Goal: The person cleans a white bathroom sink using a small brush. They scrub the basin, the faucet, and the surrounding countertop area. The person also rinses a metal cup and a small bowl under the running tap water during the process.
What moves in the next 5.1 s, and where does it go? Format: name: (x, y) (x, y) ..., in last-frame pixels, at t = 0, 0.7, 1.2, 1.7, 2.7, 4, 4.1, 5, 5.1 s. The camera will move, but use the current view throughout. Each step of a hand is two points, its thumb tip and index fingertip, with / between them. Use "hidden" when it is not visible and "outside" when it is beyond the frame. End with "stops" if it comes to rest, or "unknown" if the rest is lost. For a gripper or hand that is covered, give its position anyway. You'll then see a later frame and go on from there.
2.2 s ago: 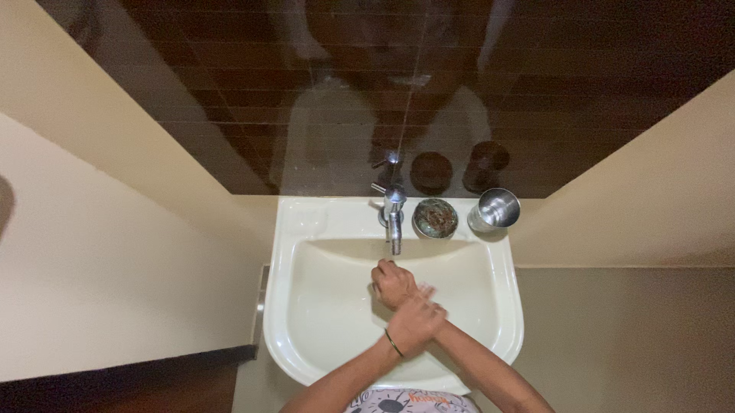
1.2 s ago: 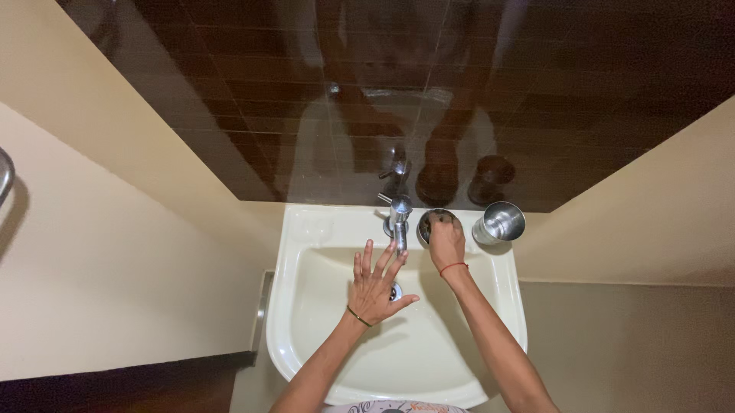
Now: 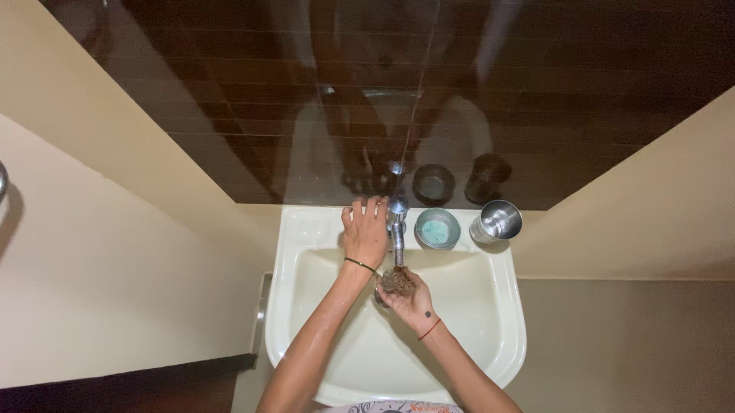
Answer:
brown fibre scrubber: (397, 281) (400, 297) (425, 235) (423, 233) (426, 317) (415, 235) (414, 236) (420, 280) (425, 287)
small metal soap bowl: (436, 229) (436, 229) (436, 229) (436, 230) (401, 303) (427, 224) stops
left hand: (379, 222)/(384, 197) (376, 207)/(381, 199) (371, 214)/(380, 193) (386, 254)/(360, 226) (370, 264)/(348, 238) (373, 267)/(356, 240) (372, 267)/(356, 240) (353, 267)/(341, 242) (351, 270)/(341, 244)
right hand: (406, 271)/(396, 271) (399, 282)/(392, 280) (410, 244)/(425, 227) (418, 244)/(421, 233) (422, 292)/(416, 290) (418, 245)/(417, 231) (417, 246)/(413, 231) (418, 280)/(423, 274) (425, 296)/(426, 294)

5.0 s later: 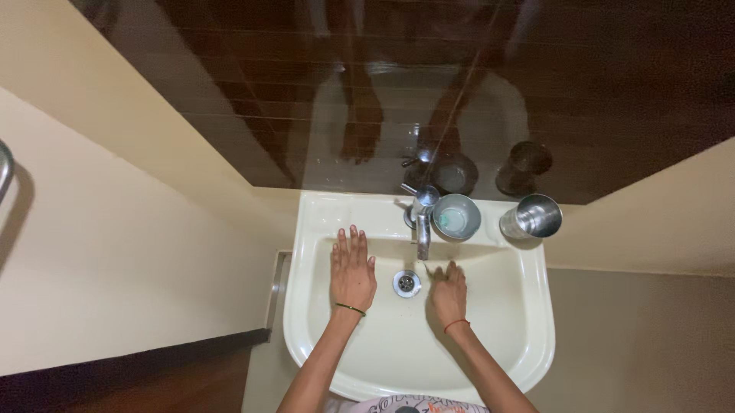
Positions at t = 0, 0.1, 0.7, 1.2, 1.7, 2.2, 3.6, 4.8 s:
brown fibre scrubber: (436, 273) (440, 280) hidden hidden (331, 202) (330, 215) (373, 201) (379, 204)
left hand: (371, 258)/(360, 231) (369, 260)/(359, 233) (359, 261)/(360, 230) (349, 262)/(357, 229) (314, 256)/(312, 217) (310, 247)/(299, 214) (315, 254)/(312, 211) (323, 250)/(320, 209)
right hand: (435, 274)/(440, 267) (441, 289)/(442, 287) (355, 344)/(347, 339) (343, 332)/(333, 329) (337, 214)/(332, 199) (317, 235)/(317, 227) (373, 212)/(371, 200) (374, 219)/(374, 206)

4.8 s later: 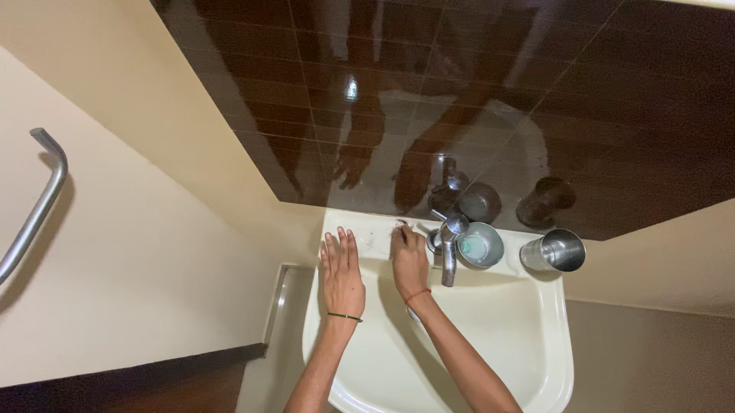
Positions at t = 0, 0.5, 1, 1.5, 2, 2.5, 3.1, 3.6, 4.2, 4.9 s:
brown fibre scrubber: (402, 228) (356, 230) (419, 228) (399, 238) (344, 225) (326, 237) (384, 228) (410, 287) (440, 358) (487, 334)
chrome tap lever handle: (444, 218) (444, 218) (444, 218) (444, 218) (444, 218) (444, 218) (444, 218) (445, 224) (430, 226) (430, 226)
left hand: (346, 273)/(347, 231) (345, 263)/(339, 232) (348, 274)/(348, 231) (355, 265)/(357, 227) (346, 264)/(338, 234) (364, 272)/(341, 236) (337, 275)/(333, 237) (431, 235)/(447, 209) (404, 272)/(403, 256) (439, 286)/(440, 295)
right hand: (396, 243)/(397, 230) (356, 253)/(350, 236) (411, 239)/(416, 230) (394, 259)/(396, 240) (339, 249)/(338, 234) (326, 264)/(324, 242) (382, 239)/(379, 228) (378, 305)/(378, 296) (439, 352)/(435, 347) (489, 337)/(484, 326)

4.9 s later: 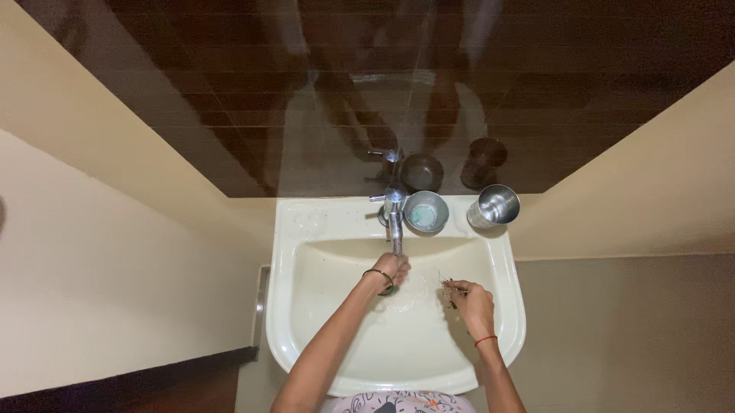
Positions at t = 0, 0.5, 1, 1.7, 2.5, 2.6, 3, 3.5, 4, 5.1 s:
brown fibre scrubber: (452, 291) (428, 298) (395, 303) (363, 199) (328, 215) (350, 207) (333, 220) (304, 204) (345, 220) (361, 202)
left hand: (408, 256)/(411, 264) (368, 209)/(367, 205) (383, 188)/(374, 183) (316, 233)/(310, 219) (339, 237)/(336, 222) (338, 240)/(334, 224) (327, 241)/(307, 229) (316, 240)/(303, 226) (343, 238)/(330, 219) (347, 238)/(335, 219)
right hand: (454, 293)/(449, 284) (429, 297)/(427, 281) (396, 300)/(389, 294) (359, 213)/(355, 201) (328, 239)/(325, 224) (351, 221)/(347, 212) (342, 232)/(334, 223) (309, 225)/(301, 211) (347, 241)/(342, 224) (357, 218)/(353, 205)

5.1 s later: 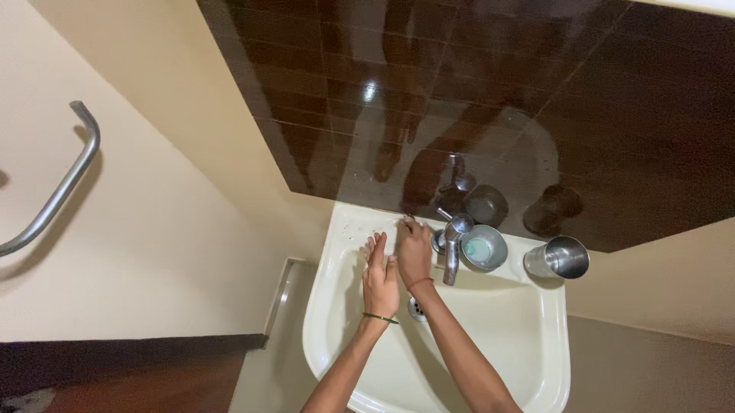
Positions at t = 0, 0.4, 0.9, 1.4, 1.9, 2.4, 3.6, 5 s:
brown fibre scrubber: (408, 223) (363, 237) (425, 229) (427, 237) (424, 228) (358, 221) (341, 214) (309, 321)
left hand: (391, 258)/(382, 235) (383, 260)/(376, 236) (378, 263)/(370, 239) (383, 262)/(375, 237) (381, 259)/(372, 235) (391, 254)/(380, 230) (411, 272)/(368, 236) (437, 276)/(401, 236)
right hand: (400, 238)/(399, 224) (361, 262)/(359, 246) (414, 246)/(422, 228) (409, 261)/(422, 254) (413, 242)/(418, 229) (373, 249)/(376, 227) (352, 245)/(346, 229) (320, 338)/(308, 325)

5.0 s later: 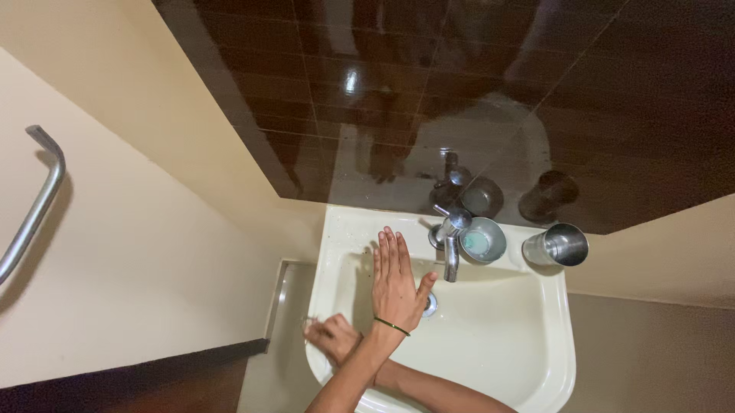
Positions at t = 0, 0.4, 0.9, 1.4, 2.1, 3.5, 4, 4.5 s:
brown fibre scrubber: (310, 327) (327, 249) (333, 251) (360, 250) (398, 232) (341, 223) (400, 240) (357, 234)
left hand: (436, 272)/(396, 234) (431, 271)/(391, 236) (425, 268)/(389, 236) (425, 266)/(395, 236) (427, 267)/(400, 238) (364, 259)/(335, 237) (365, 261)/(335, 239) (364, 264)/(332, 244)
right hand: (323, 343)/(310, 331) (333, 263)/(327, 254) (341, 262)/(332, 251) (372, 266)/(376, 240) (389, 261)/(392, 237) (334, 248)/(337, 235) (405, 256)/(398, 242) (361, 250)/(356, 239)

